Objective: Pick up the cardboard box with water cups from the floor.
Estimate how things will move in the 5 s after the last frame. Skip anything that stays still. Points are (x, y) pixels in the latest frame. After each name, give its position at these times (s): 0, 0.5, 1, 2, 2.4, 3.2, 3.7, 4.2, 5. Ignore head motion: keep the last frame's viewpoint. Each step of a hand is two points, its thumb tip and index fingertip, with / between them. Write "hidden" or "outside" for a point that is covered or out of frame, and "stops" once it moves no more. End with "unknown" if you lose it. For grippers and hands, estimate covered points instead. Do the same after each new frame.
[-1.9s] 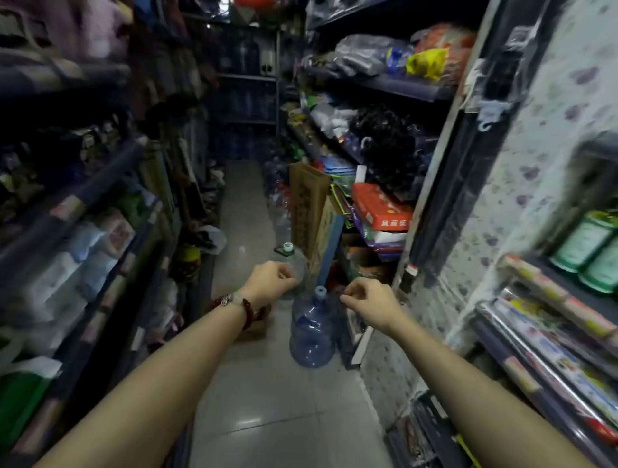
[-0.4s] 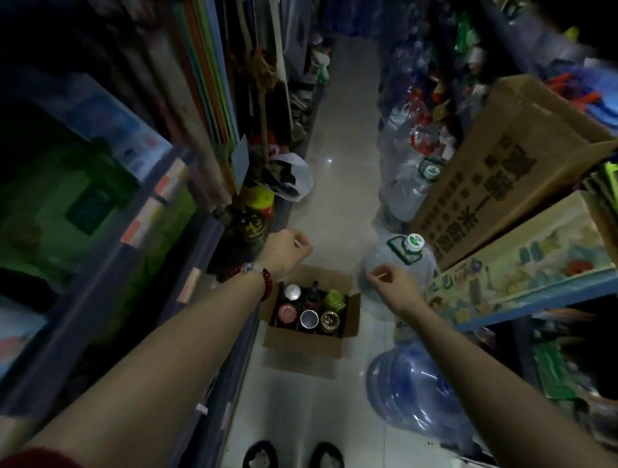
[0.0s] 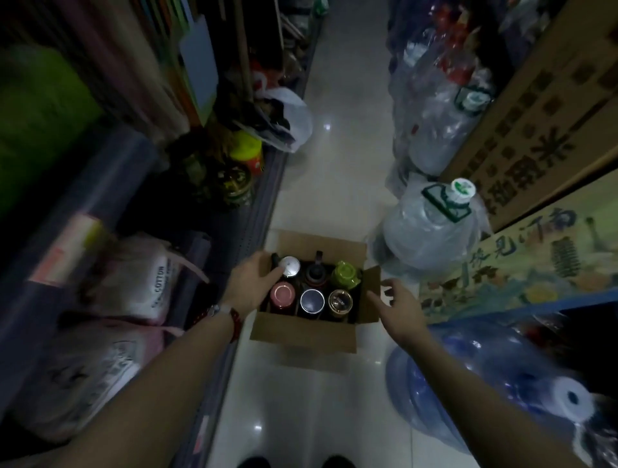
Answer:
open cardboard box: (312, 297) (314, 299) (315, 299) (345, 280) (468, 304) outside hidden hidden hidden
left hand: (289, 268)/(275, 266) (275, 279)/(258, 270) (264, 269)/(259, 273) (261, 185)/(254, 201) (442, 93)/(387, 135) unknown
right hand: (368, 294)/(379, 288) (361, 294)/(390, 285) (368, 293)/(376, 289) (515, 267)/(527, 254) outside unknown

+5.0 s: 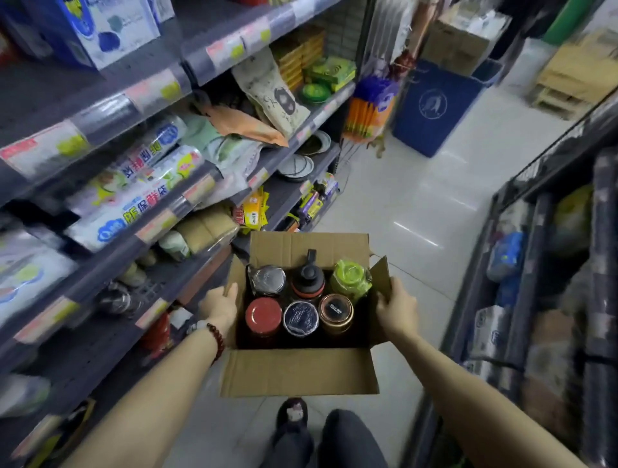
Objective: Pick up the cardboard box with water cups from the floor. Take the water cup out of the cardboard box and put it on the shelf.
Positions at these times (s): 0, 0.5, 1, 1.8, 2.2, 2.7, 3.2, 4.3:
open cardboard box: (304, 315) (260, 297) (196, 411) outside outside outside outside outside
clear glass bottle with silver lid: (268, 282) (268, 282) (268, 282) (268, 282) (268, 282) (268, 282) (268, 282) outside
gold thermos: (336, 314) (336, 314) (336, 314) (336, 314) (336, 314) (336, 314) (336, 314) outside
left hand: (231, 284)/(232, 303) (178, 318)/(190, 333) outside outside outside outside outside outside
right hand: (380, 295)/(382, 287) (306, 240)/(302, 231) (208, 313)/(196, 302) outside outside outside outside outside

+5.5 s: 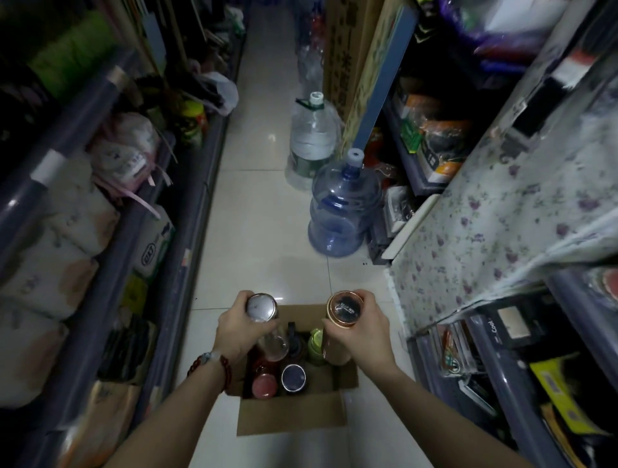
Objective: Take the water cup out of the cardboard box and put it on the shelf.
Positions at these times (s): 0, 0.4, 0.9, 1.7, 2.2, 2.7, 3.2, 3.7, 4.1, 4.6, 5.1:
clear glass bottle with silver lid: (267, 328) (290, 11) hidden hidden hidden hidden hidden hidden hidden hidden hidden
gold thermos: (341, 328) (352, 281) (508, 144) hidden hidden hidden hidden hidden hidden hidden hidden
left hand: (282, 324)/(261, 302) (307, 216)/(288, 178) unknown
right hand: (324, 323)/(347, 297) (351, 226)/(392, 200) unknown

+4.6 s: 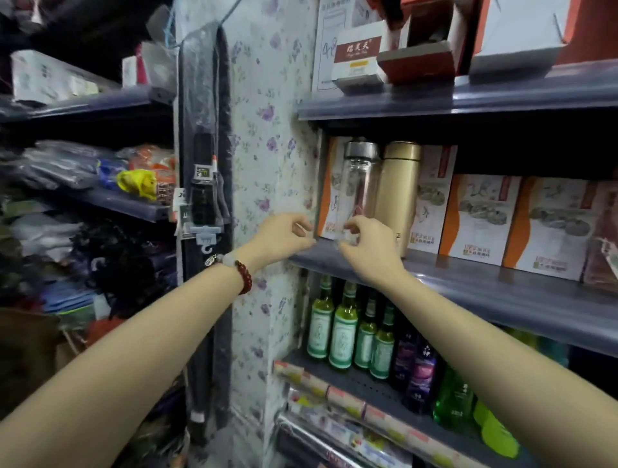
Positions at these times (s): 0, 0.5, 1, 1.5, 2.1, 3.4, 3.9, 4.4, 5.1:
red thermos with black label: hidden hidden outside outside outside outside outside outside (298, 371)
dark navy thermos: hidden hidden outside outside outside outside outside outside (365, 373)
left hand: (314, 242)/(312, 233) (127, 444)/(126, 442) outside outside outside outside outside outside (317, 296)/(260, 242)
right hand: (342, 240)/(345, 224) (179, 431)/(189, 422) outside outside outside outside outside outside/(168, 467) (325, 294)/(345, 253)

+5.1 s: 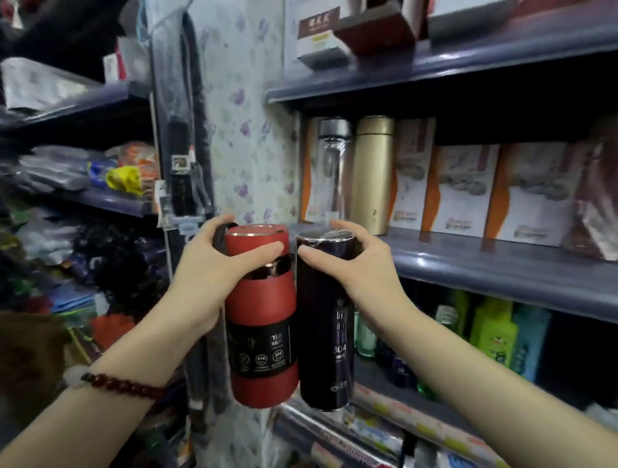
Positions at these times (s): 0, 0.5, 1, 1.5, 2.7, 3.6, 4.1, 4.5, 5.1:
red thermos with black label: (261, 317) (418, 126) (470, 156) (450, 176) (471, 158) stops
dark navy thermos: (325, 318) (497, 153) (541, 164) (512, 178) (520, 168) stops
left hand: (288, 254)/(243, 212) (483, 87)/(414, 3) (510, 144)/(464, 84) (495, 106)/(457, 113) (386, 198)/(387, 185) outside outside outside outside
right hand: (297, 253)/(325, 219) (490, 75)/(562, 29) (528, 109)/(605, 63) (494, 107)/(538, 94) (409, 202)/(404, 182) outside outside outside outside

